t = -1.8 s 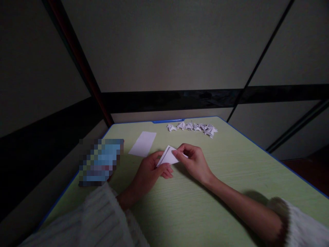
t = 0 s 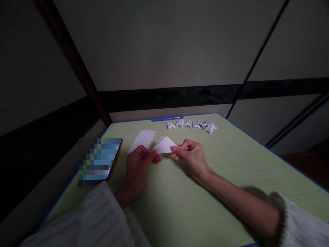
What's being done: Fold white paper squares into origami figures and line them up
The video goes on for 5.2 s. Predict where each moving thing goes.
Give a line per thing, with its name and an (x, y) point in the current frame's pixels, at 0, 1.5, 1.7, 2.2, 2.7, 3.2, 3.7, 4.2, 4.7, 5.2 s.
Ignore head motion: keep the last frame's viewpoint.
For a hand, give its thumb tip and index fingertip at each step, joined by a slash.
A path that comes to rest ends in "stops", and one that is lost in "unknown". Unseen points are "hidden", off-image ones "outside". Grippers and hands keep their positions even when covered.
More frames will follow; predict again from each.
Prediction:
creased white paper: (164, 145) (174, 164) (171, 158) (168, 155) (171, 162) (173, 166) (172, 171) (183, 147) (173, 164) (183, 148)
left hand: (158, 150)/(155, 155) (167, 168)/(173, 164) (163, 161)/(167, 162) (161, 153)/(158, 152) (168, 160)/(172, 160) (170, 162)/(173, 164) (170, 163)/(169, 172) (158, 153)/(158, 159) (167, 160)/(168, 165) (163, 161)/(164, 167)
right hand: (171, 147)/(179, 152) (177, 160)/(177, 156) (174, 153)/(174, 151) (173, 148)/(177, 152) (173, 148)/(176, 154) (175, 149)/(183, 157) (166, 160)/(172, 164) (186, 137)/(189, 141) (171, 152)/(175, 157) (189, 135)/(192, 140)

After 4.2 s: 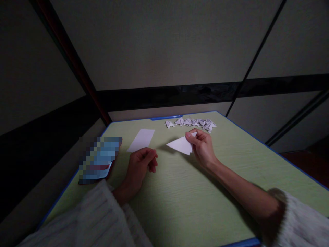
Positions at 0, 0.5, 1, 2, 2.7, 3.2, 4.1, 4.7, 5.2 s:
creased white paper: (181, 145) (171, 162) (182, 146) (161, 167) (163, 164) (163, 165) (167, 160) (166, 162) (168, 155)
left hand: (157, 152)/(157, 158) (166, 158)/(167, 163) (162, 159)/(162, 166) (159, 152)/(152, 165) (160, 150)/(155, 161) (160, 151)/(156, 164) (164, 152)/(164, 153) (163, 154)/(163, 156) (166, 158)/(166, 159)
right hand: (184, 135)/(188, 140) (170, 150)/(174, 155) (187, 133)/(190, 138) (166, 160)/(168, 166) (171, 160)/(165, 157) (172, 161)/(165, 162) (166, 166)/(168, 158) (171, 154)/(171, 163) (167, 157)/(168, 158)

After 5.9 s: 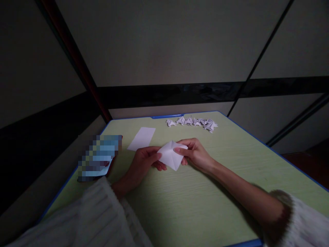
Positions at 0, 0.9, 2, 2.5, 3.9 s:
creased white paper: (171, 155) (169, 147) (170, 148) (170, 152) (169, 156)
left hand: (164, 155)/(167, 155) (165, 153)/(169, 152) (162, 152)/(160, 150) (162, 151)/(160, 151) (162, 151)/(159, 155)
right hand: (174, 150)/(173, 152) (172, 155)/(177, 158) (169, 153)/(179, 157) (170, 156)/(176, 160) (167, 158)/(173, 159)

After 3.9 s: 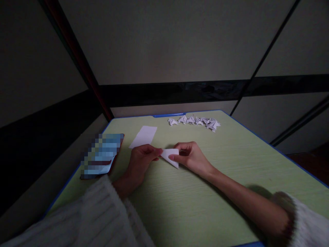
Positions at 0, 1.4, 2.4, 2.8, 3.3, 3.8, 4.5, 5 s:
creased white paper: (171, 156) (177, 162) (177, 164) (178, 160) (181, 155) (181, 155) (179, 159) (201, 135)
left hand: (163, 151)/(160, 154) (177, 169)/(177, 175) (177, 160)/(180, 178) (177, 162)/(178, 175) (175, 165)/(178, 168) (174, 163)/(175, 172) (174, 162)/(175, 175) (176, 177)/(175, 191)
right hand: (168, 157)/(175, 159) (171, 146)/(173, 148) (174, 144)/(174, 149) (176, 142)/(176, 145) (182, 136)/(181, 142) (182, 136)/(181, 141) (177, 140)/(179, 148) (202, 125)/(203, 130)

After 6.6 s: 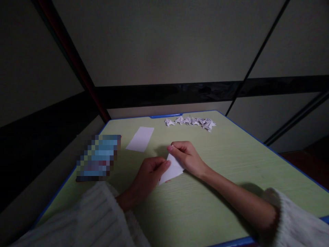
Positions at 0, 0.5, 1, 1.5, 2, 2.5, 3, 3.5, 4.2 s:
creased white paper: (172, 169) (175, 153) (176, 158) (170, 150) (169, 152) (166, 152) (162, 156) (166, 161) (164, 161)
left hand: (171, 163)/(165, 175) (167, 158)/(164, 171) (169, 159)/(165, 156) (164, 154)/(161, 152) (169, 161)/(169, 160) (165, 153)/(164, 159) (167, 156)/(166, 159) (171, 162)/(166, 170) (165, 163)/(166, 163)
right hand: (165, 150)/(177, 161) (179, 134)/(184, 144) (172, 140)/(180, 151) (170, 149)/(169, 147) (168, 151)/(167, 152) (168, 147)/(167, 152) (162, 161)/(170, 163) (163, 177)/(173, 171) (167, 170)/(168, 171)

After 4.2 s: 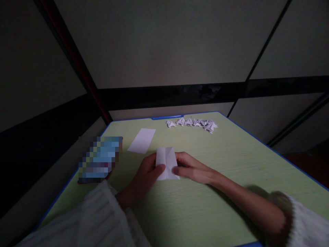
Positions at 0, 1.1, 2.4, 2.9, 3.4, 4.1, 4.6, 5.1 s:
creased white paper: (167, 163) (169, 149) (166, 167) (167, 165) (164, 177) (169, 171) stops
left hand: (167, 166)/(168, 165) (150, 152)/(157, 152) (161, 153)/(164, 153) (165, 156)/(165, 148) (165, 156)/(164, 161) (168, 159)/(170, 152) (167, 159)/(169, 151) (165, 158)/(166, 153)
right hand: (170, 173)/(170, 174) (182, 139)/(181, 137) (169, 152)/(170, 160) (171, 151)/(171, 157) (168, 162)/(171, 165) (169, 154)/(173, 157) (169, 154)/(171, 147) (174, 156)/(166, 155)

